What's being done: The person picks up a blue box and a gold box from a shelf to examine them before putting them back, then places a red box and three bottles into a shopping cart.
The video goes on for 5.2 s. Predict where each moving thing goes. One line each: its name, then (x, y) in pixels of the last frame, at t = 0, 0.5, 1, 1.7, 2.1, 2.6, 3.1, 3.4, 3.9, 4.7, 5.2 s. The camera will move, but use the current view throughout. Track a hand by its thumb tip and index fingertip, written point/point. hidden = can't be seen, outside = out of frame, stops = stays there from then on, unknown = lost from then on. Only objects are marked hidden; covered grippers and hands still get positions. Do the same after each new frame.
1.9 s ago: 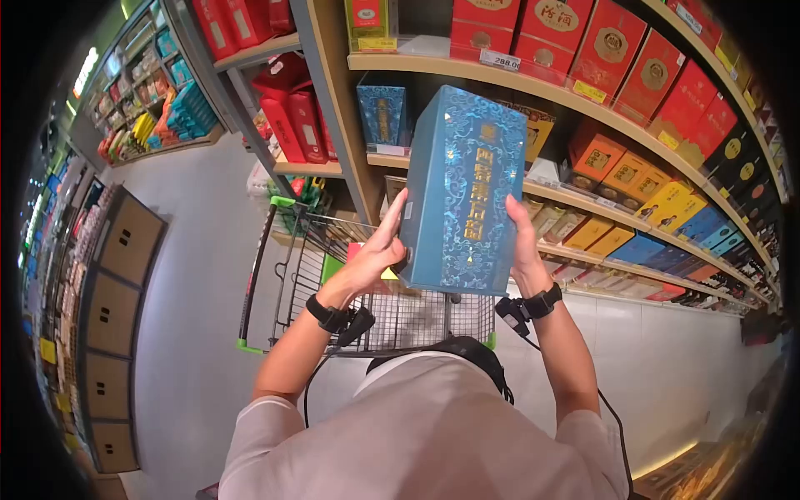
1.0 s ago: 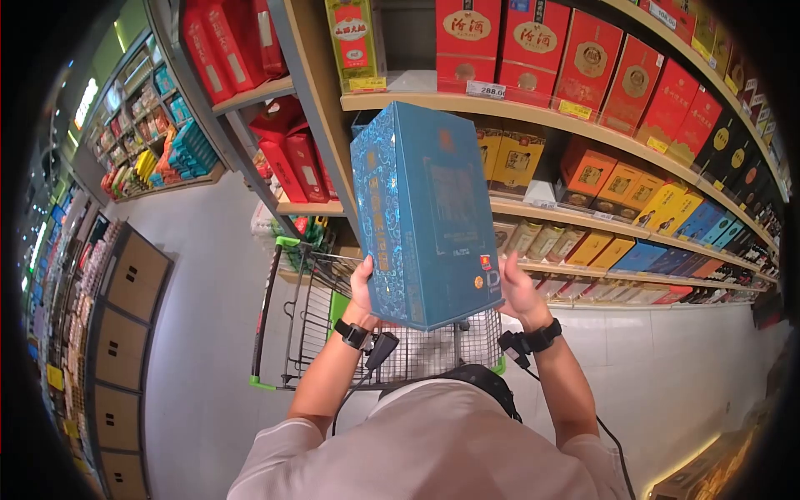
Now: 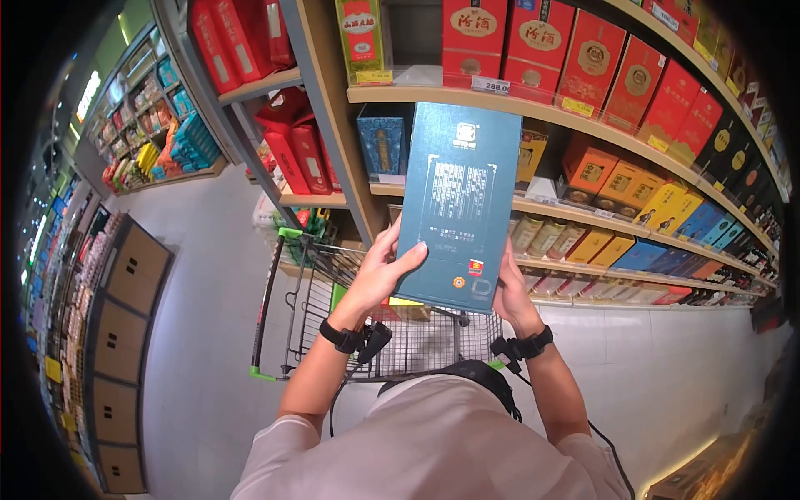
blue patterned liquor box: (458, 206) (441, 203) (419, 212) (413, 224) (406, 226) (430, 212) (503, 272) (528, 284) (503, 236) (439, 156) (437, 144)
left hand: (424, 248)/(409, 211) (396, 234)/(393, 211) (379, 248)/(397, 242) (420, 238)/(443, 232) (410, 236)/(434, 229) (381, 234)/(396, 225) (472, 286)/(462, 261) (509, 307)/(490, 262) (503, 269)/(474, 213) (420, 188)/(399, 141) (411, 175)/(395, 129)
right hand: (505, 250)/(497, 223) (492, 267)/(509, 222) (485, 284)/(482, 246) (437, 294)/(451, 226) (431, 294)/(449, 225) (473, 264)/(482, 223) (519, 302)/(525, 281) (544, 313)/(547, 291) (515, 273)/(517, 247) (444, 187)/(454, 164) (441, 179)/(449, 160)

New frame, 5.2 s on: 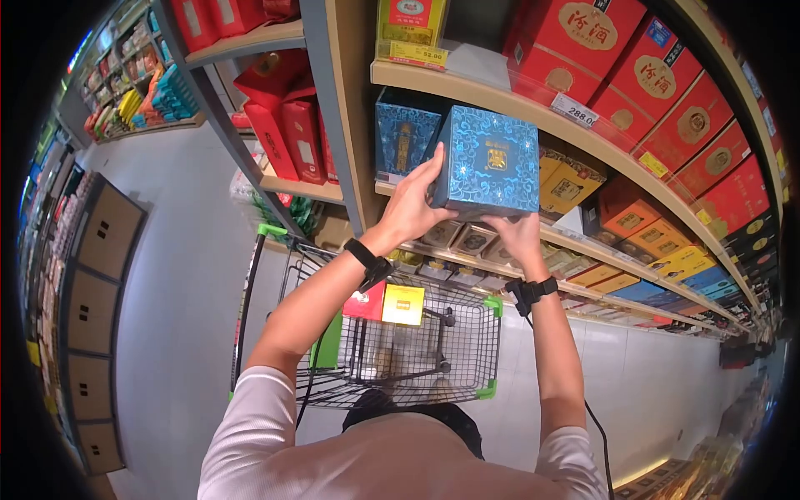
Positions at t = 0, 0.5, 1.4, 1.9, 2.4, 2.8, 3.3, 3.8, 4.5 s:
blue patterned liquor box: (488, 169) (485, 157) (476, 151) (475, 152) (471, 155) stops
left hand: (451, 213)/(440, 143) (449, 196)/(441, 132) (452, 166)/(440, 140) (450, 145)/(442, 135) (447, 152)/(444, 135) (442, 157)/(437, 138) (403, 250)/(409, 238) (408, 360)/(409, 341) (366, 389)/(360, 370)
right hand: (484, 219)/(499, 196) (482, 199)/(498, 175) (476, 175)/(493, 160) (493, 159)/(504, 160) (493, 178)/(502, 160) (497, 192)/(502, 164) (521, 317)/(518, 322) (528, 369)/(526, 367) (503, 379)/(502, 375)

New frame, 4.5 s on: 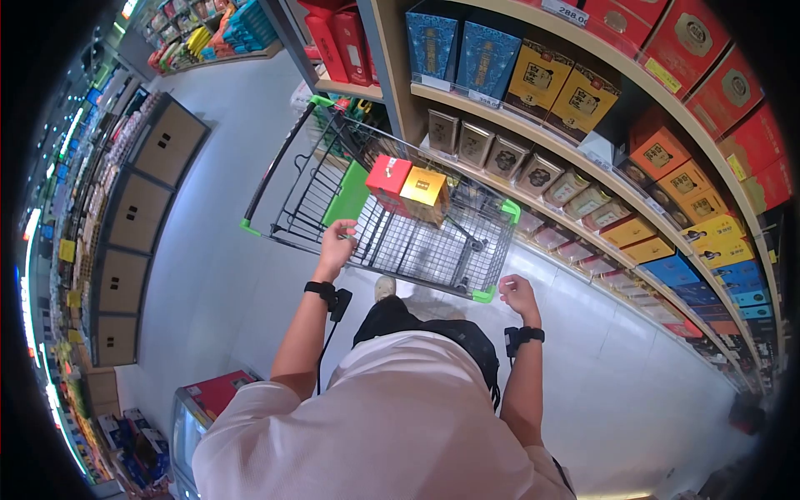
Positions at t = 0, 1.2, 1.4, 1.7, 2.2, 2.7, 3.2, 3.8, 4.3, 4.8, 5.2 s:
gold liquor box: (425, 194) (425, 194) (425, 194) (421, 186) (422, 193) (423, 205) (402, 169) (373, 133) (370, 132) (356, 95) (377, 88)
left hand: (356, 244)/(356, 225) (326, 208)/(328, 200) (329, 213)/(330, 199) (332, 222)/(332, 213) (335, 220)/(337, 208) (340, 212)/(343, 203) (360, 192)/(366, 157) (327, 173)/(339, 100) (311, 137)/(331, 98) (277, 88)/(308, 72) (275, 100)/(304, 74)
right hand: (500, 285)/(501, 282) (435, 243)/(449, 228) (431, 213)/(446, 196) (417, 200)/(425, 170) (421, 207)/(428, 170) (420, 218)/(432, 181) (408, 184)/(417, 128) (323, 123)/(343, 61) (356, 98)/(402, 68) (369, 134)/(373, 125) (402, 135)/(388, 123)

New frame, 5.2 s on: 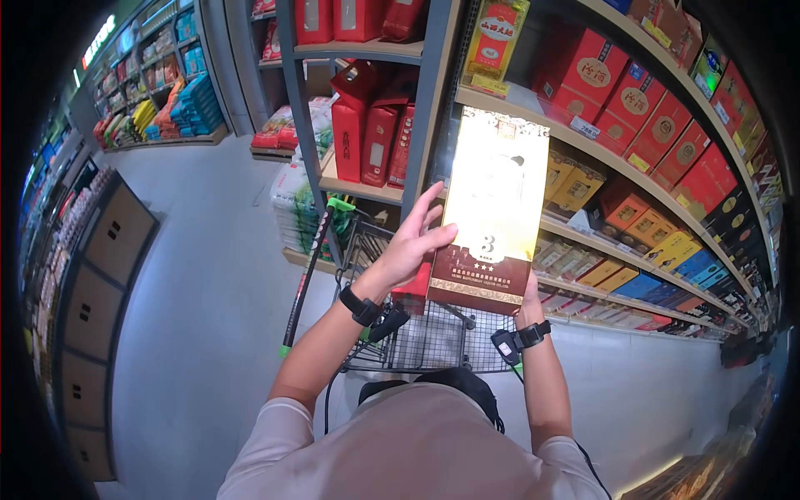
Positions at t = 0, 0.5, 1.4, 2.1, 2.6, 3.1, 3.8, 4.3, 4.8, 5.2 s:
gold liquor box: (490, 210) (539, 203) (588, 234) (597, 259) (577, 285) (574, 309) (646, 320) (663, 289) (646, 244) (637, 223)
left hand: (450, 224)/(445, 192) (527, 266)/(477, 200) (536, 251)/(554, 256) (563, 284)/(567, 274) (575, 299)/(560, 280) (570, 317)/(561, 308) (643, 334)/(633, 297) (659, 317)/(654, 287) (637, 272)/(633, 247) (632, 247)/(629, 221)
right hand: (525, 255)/(499, 242) (549, 247)/(558, 225) (628, 288)/(614, 262) (627, 303)/(613, 269) (601, 318)/(603, 283) (598, 335)/(597, 311) (659, 322)/(655, 313) (666, 307)/(670, 291) (651, 269)/(659, 245) (640, 249)/(646, 230)

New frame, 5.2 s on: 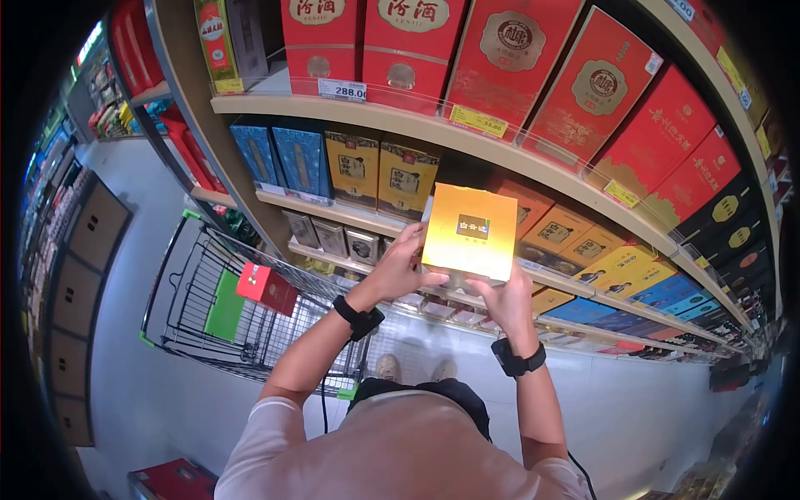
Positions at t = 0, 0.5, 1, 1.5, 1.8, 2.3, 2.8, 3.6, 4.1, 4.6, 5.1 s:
gold liquor box: (470, 235) (477, 212) (469, 200) (464, 196) (462, 196) (459, 198) (461, 197) (455, 188) stops
left hand: (444, 279)/(444, 232) (450, 244)/(447, 182) (444, 228)/(442, 179) (444, 194)/(436, 184) (441, 185)/(435, 180) (434, 191)/(435, 180) (433, 199)/(435, 180) (435, 213)/(432, 183) (444, 256)/(441, 231) (408, 353)/(410, 345) (325, 408)/(316, 397)
right hand: (471, 284)/(492, 248) (480, 249)/(493, 227) (477, 233)/(490, 211) (481, 210)/(494, 203) (485, 211)/(492, 207) (486, 222)/(487, 205) (478, 229)/(488, 205) (499, 304)/(498, 299) (521, 355)/(520, 352) (511, 392)/(511, 388) (476, 395)/(474, 388)

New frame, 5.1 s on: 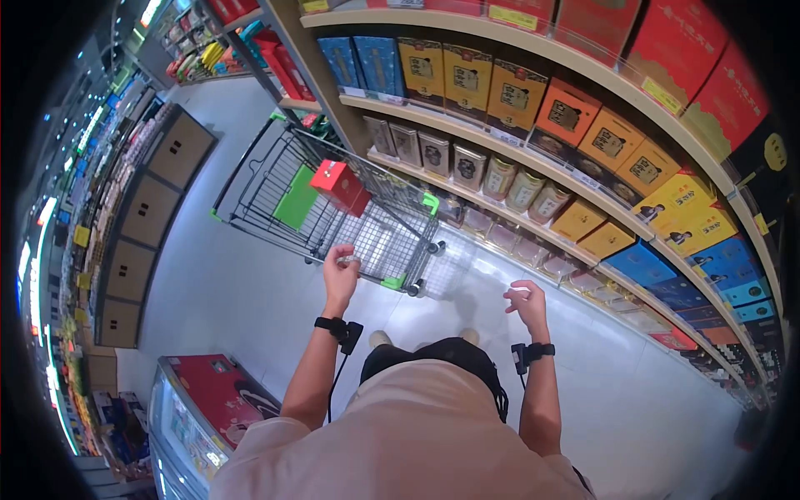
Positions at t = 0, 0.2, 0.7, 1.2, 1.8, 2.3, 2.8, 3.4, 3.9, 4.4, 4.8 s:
red liquor box: (340, 186) (340, 186) (340, 186) (340, 186) (340, 186) (340, 184) (341, 189) (324, 188) (264, 146) (237, 141) (280, 118)
left hand: (358, 261)/(353, 249) (315, 271)/(311, 260) (258, 290)/(255, 281) (235, 283)/(234, 278) (228, 237)/(229, 235) (222, 238)/(221, 234) (227, 220)/(228, 217) (232, 197)/(234, 192) (231, 175)/(245, 135) (189, 158)/(210, 123) (221, 129)/(231, 110)
right hand: (512, 293)/(512, 285) (488, 291)/(484, 283) (400, 293)/(400, 287) (367, 267)/(374, 259) (324, 207)/(341, 183) (322, 190)/(330, 158) (321, 194)/(329, 164) (297, 184)/(312, 151) (223, 145)/(228, 106) (175, 103)/(197, 65) (231, 140)/(251, 123)

